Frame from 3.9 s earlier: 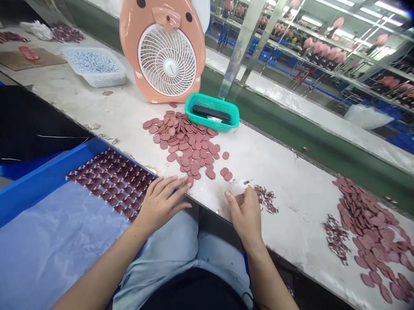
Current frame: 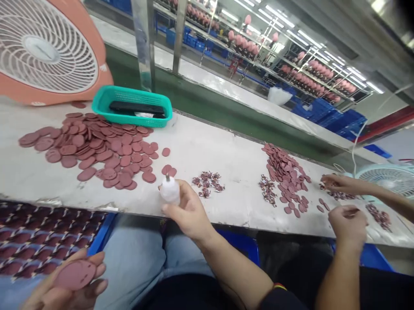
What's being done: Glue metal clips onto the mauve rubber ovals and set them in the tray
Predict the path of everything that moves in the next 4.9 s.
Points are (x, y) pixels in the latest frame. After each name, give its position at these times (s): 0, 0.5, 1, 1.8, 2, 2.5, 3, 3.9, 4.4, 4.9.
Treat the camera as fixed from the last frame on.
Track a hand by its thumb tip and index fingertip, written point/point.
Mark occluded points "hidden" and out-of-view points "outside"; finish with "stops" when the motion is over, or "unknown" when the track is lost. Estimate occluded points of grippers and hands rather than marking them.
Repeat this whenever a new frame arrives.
mauve rubber oval: hidden hidden hidden (100, 294) (101, 292) (102, 289) (108, 289) outside outside (62, 291)
small metal clip: hidden hidden (189, 231) (105, 291) (105, 290) (103, 296) (110, 297) outside outside (50, 309)
right hand: (161, 205)/(165, 185) (199, 205)/(202, 190) (199, 233)/(193, 227) (127, 284)/(128, 277) (129, 285)/(126, 279) (128, 286)/(124, 280) (134, 285)/(128, 283) outside/(115, 277) (117, 295)/(103, 278) (112, 277)/(100, 273)

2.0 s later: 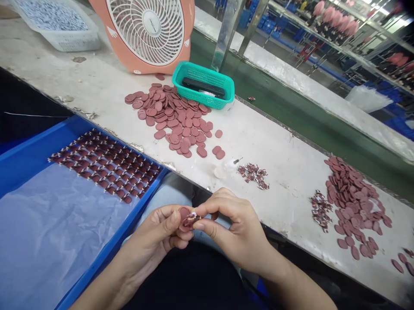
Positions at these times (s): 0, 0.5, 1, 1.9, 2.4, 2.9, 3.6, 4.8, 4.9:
mauve rubber oval: (185, 218) (185, 216) (186, 218) (180, 225) (169, 224) (166, 203) (109, 197) (128, 202) (128, 202)
small metal clip: (192, 218) (188, 221) (191, 224) (184, 227) (169, 223) (165, 210) (102, 200) (127, 203) (127, 203)
left hand: (183, 210)/(191, 221) (186, 215)/(190, 218) (187, 214)/(192, 219) (182, 215)/(187, 215) (171, 213)/(180, 215) (158, 206)/(178, 204) (127, 199)/(123, 201) (190, 175)/(188, 147) (188, 179)/(191, 159)
right hand: (193, 224)/(192, 219) (191, 225)/(191, 219) (194, 227)/(193, 223) (186, 239)/(186, 214) (188, 227)/(180, 210) (180, 213)/(174, 205) (172, 226)/(162, 220) (217, 173)/(226, 164) (220, 174)/(226, 166)

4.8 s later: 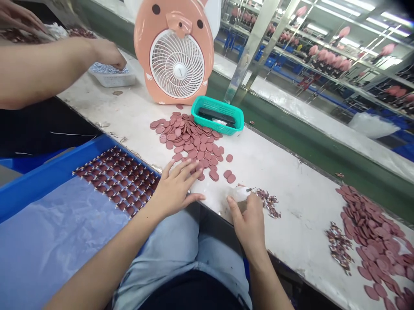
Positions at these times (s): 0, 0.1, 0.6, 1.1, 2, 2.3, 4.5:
clear glue bottle: (238, 195) (241, 197) (231, 218) (232, 226) (263, 274) (263, 275) (240, 199)
mauve rubber oval: (201, 177) (199, 180) (208, 218) (191, 233) (193, 246) (194, 246) hidden
left hand: (204, 197)/(204, 171) (202, 202)/(206, 182) (202, 220)/(208, 214) (194, 235)/(196, 222) (193, 249)/(198, 229) (193, 249)/(198, 230) unknown
right hand: (231, 198)/(238, 188) (233, 200)/(239, 191) (212, 224)/(221, 208) (230, 233)/(235, 217) (267, 297)/(252, 250) (269, 287)/(252, 249) (242, 206)/(253, 191)

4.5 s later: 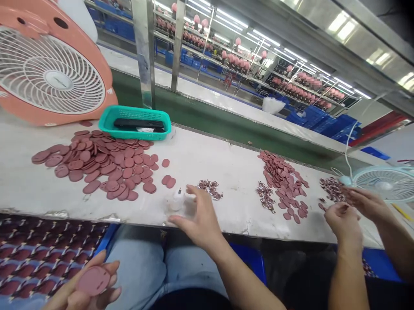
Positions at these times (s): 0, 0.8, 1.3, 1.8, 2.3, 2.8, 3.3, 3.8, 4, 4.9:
mauve rubber oval: hidden hidden (115, 297) (109, 299) (107, 299) (106, 299) (90, 305) outside outside outside
small metal clip: hidden (220, 201) (128, 278) (119, 294) (115, 302) (112, 307) outside outside outside outside
right hand: (182, 209)/(189, 190) (216, 200)/(218, 200) (145, 284)/(139, 276) (138, 294)/(124, 292) (134, 296)/(120, 302) (133, 301)/(125, 300) (131, 298)/(122, 298) (114, 306)/(102, 309) outside/(89, 284) (56, 299)/(41, 295)

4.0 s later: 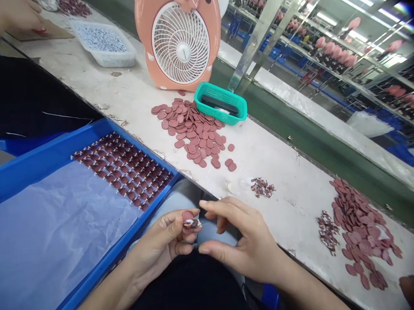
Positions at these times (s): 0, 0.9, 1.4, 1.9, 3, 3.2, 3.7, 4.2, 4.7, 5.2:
clear glue bottle: (238, 185) (238, 185) (238, 185) (238, 185) (223, 190) (217, 195) (266, 223) (252, 240) (247, 239) (248, 237)
mauve rubber oval: (188, 220) (158, 186) (52, 159) (59, 154) (79, 160) stops
small metal clip: (192, 224) (148, 194) (40, 161) (51, 155) (74, 158) stops
mauve rubber oval: hidden hidden hidden hidden (191, 198) (194, 211) (177, 210) (186, 216) stops
left hand: (188, 218)/(195, 218) (163, 200)/(160, 204) (70, 161)/(64, 166) (72, 149)/(66, 159) (187, 197)/(190, 192) (195, 214)/(195, 203) (172, 204)/(182, 200) (181, 214)/(191, 205) stops
right hand: (198, 249)/(197, 207) (166, 203)/(162, 196) (194, 208)/(186, 204) (203, 202)/(196, 200) (204, 200)/(212, 190) (200, 202)/(204, 191) (259, 231)/(253, 203) (260, 261)/(246, 219) (253, 252)/(240, 219) (254, 247)/(241, 216)

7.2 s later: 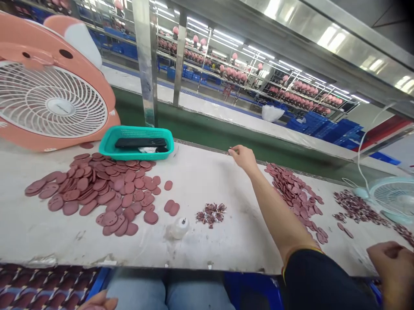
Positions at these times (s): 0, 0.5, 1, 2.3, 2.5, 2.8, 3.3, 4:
small metal clip: hidden (236, 155) (214, 210) outside outside outside outside outside
right hand: (228, 152)/(230, 151) (234, 146)/(235, 147) (214, 214)/(211, 209) outside outside outside outside outside

